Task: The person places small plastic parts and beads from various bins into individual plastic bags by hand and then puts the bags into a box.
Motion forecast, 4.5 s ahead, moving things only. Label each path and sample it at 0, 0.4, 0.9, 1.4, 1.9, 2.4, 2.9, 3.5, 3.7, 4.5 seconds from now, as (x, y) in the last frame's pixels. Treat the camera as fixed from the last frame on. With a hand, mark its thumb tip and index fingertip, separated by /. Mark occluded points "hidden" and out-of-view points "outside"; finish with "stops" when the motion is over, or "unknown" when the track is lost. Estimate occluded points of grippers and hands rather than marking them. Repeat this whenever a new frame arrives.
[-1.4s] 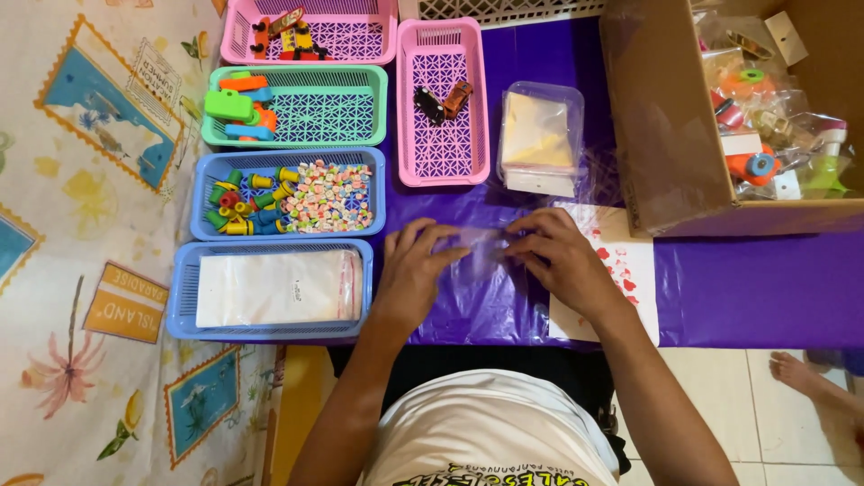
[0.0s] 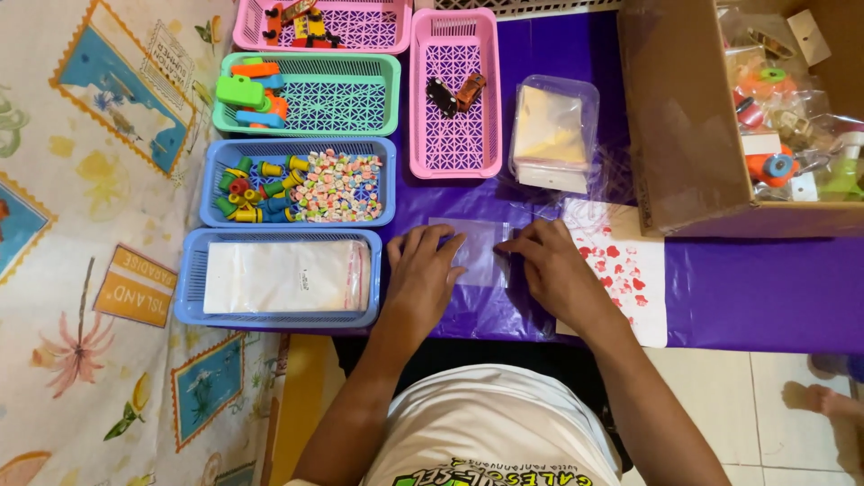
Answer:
left hand: (461, 272)/(462, 241) (466, 276)/(465, 246) (469, 275)/(469, 245) (470, 277)/(470, 243) (469, 278)/(467, 241) (336, 216)/(360, 179) (229, 228)/(266, 184) (234, 228)/(269, 185) (237, 227)/(271, 184) (244, 220)/(285, 179)
right hand: (528, 258)/(503, 250) (528, 261)/(505, 255) (512, 265)/(494, 257) (504, 262)/(485, 254) (504, 266)/(485, 256) (464, 244)/(453, 237) (369, 203)/(366, 201) (363, 194)/(362, 195) (359, 196)/(360, 193) (313, 207)/(311, 206)

